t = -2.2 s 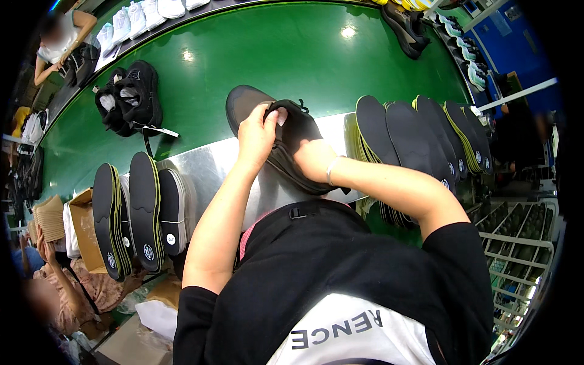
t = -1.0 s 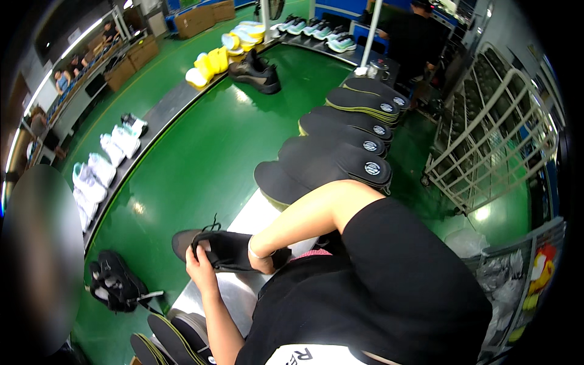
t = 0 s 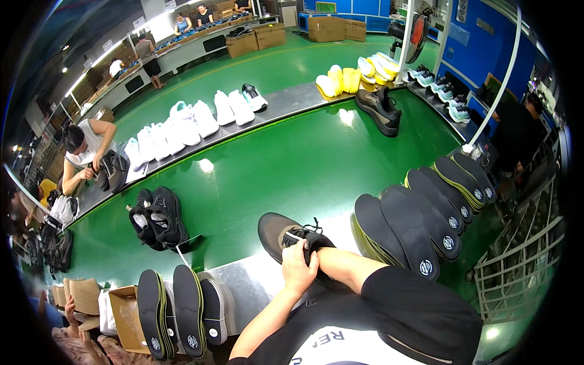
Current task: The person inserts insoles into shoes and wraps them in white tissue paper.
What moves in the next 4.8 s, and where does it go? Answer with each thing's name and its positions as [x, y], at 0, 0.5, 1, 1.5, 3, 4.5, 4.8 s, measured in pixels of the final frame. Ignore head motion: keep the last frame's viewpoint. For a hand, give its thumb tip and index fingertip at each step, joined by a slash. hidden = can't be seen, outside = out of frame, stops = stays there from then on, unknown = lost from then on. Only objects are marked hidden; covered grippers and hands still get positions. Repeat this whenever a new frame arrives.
brown and black sneaker: [297, 243] [303, 247] [303, 248] [263, 260] [261, 264] [256, 255] [256, 255]
brown and black sneaker: [379, 110] [379, 110] [379, 110] [379, 110] [344, 141] [309, 225] [309, 225]
black insole with yellow-green underside: [379, 230] [379, 230] [379, 230] [379, 230] [379, 230] [351, 246] [317, 239]
left hand: [313, 253]/[304, 241] [309, 250]/[305, 239] [295, 250]/[295, 236] [237, 269]/[219, 249] [254, 289]/[241, 272] [350, 246]/[341, 222] [326, 234]/[320, 226]
right hand: [298, 271]/[297, 267] [345, 284]/[337, 278] [334, 292]/[334, 281] [368, 156]/[368, 147] [339, 147]/[342, 140] [377, 256]/[377, 250] [338, 274]/[343, 264]

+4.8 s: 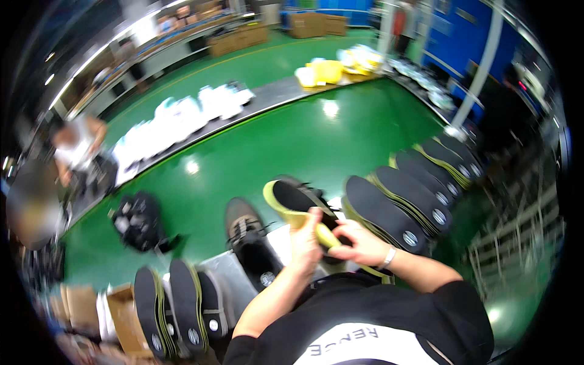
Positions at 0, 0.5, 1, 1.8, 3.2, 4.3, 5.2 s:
brown and black sneaker: [306, 193] [317, 219] [317, 227] [311, 223] [312, 232] [317, 235] [321, 232]
black insole with yellow-green underside: [310, 217] [379, 249] [365, 244] [341, 250] [342, 246] [350, 241] [334, 240]
left hand: [319, 210]/[312, 204] [321, 215]/[311, 193] [305, 205]/[306, 206] [302, 202]/[305, 203] [304, 220]/[297, 205] [309, 226]/[303, 214] [305, 227]/[300, 214]
right hand: [334, 251]/[338, 241] [378, 247]/[375, 253] [363, 248]/[358, 253] [328, 242]/[334, 240] [347, 268]/[351, 244] [366, 260]/[375, 250] [346, 251]/[343, 247]

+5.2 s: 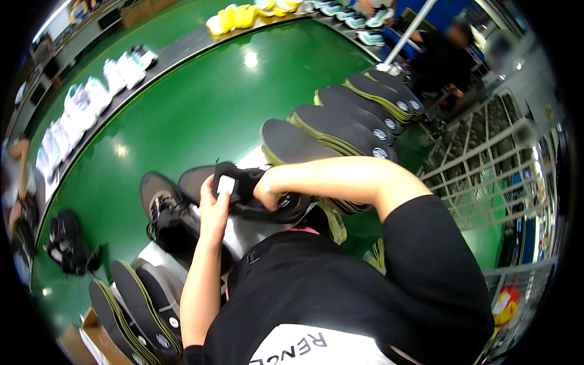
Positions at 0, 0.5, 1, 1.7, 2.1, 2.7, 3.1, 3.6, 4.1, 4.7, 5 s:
brown and black sneaker: [172, 219] [172, 219] [172, 219] [172, 219] [172, 219] [172, 219] [171, 224] [165, 210] [92, 227] stops
brown and black sneaker: [245, 192] [243, 193] [245, 192] [241, 194] [246, 190] [250, 181] [240, 172] [199, 179] [106, 198] [109, 204] [109, 204]
left hand: [225, 190]/[217, 176] [228, 189]/[218, 174] [224, 189]/[215, 175] [226, 189]/[220, 175] [231, 183]/[222, 169] [236, 178]/[229, 164] [208, 207]/[206, 218] [190, 200]/[187, 202] [91, 192]/[85, 194] [245, 289]/[245, 286] [246, 316]/[249, 314]
right hand: [278, 207]/[274, 202] [279, 203]/[277, 201] [299, 218]/[295, 211] [240, 202]/[239, 197] [224, 200]/[220, 195] [307, 218]/[303, 200] [285, 213]/[283, 198] [226, 228]/[210, 215] [268, 200]/[260, 194] [315, 210]/[312, 211] [340, 239]/[339, 241]

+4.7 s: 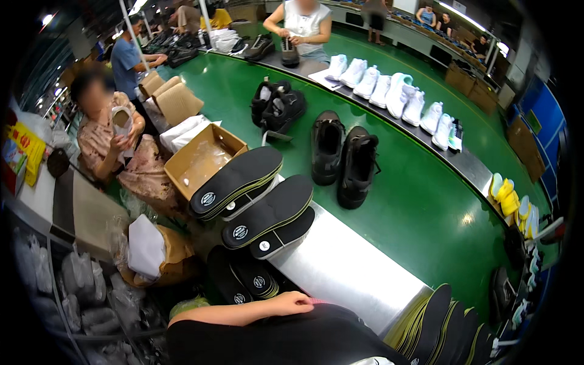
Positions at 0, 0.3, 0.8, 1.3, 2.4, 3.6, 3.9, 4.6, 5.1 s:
brown and black sneaker: [501, 294] [501, 294] [501, 294] [501, 294] [497, 285] [391, 253] [391, 261] [384, 263] [385, 263]
left hand: [312, 309]/[311, 306] [283, 312]/[280, 312] [303, 315]/[297, 313] [318, 309]/[313, 303] [348, 297]/[363, 285] [400, 266]/[403, 251] [399, 243]/[398, 244] [400, 245]/[397, 248] [400, 248]/[399, 249]
right hand: [378, 342]/[375, 340] outside outside outside/[382, 363] [495, 297]/[503, 301] [384, 282]/[389, 273] [402, 261]/[411, 251] [402, 250]/[402, 254] [404, 250]/[403, 254]

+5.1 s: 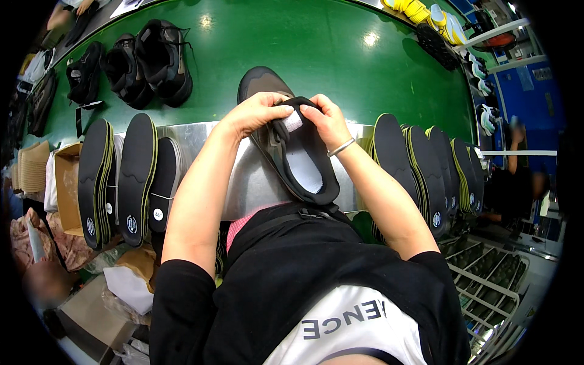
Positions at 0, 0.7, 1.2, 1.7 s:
brown and black sneaker: [288, 137] [288, 138] [268, 150] [354, 223]
left hand: [293, 110]/[295, 110] [287, 121]/[286, 101] [252, 121]/[260, 101] [401, 172]/[410, 150]
right hand: [303, 108]/[306, 112] [292, 113]/[294, 107] [333, 231]/[331, 217] [335, 279]/[334, 275]

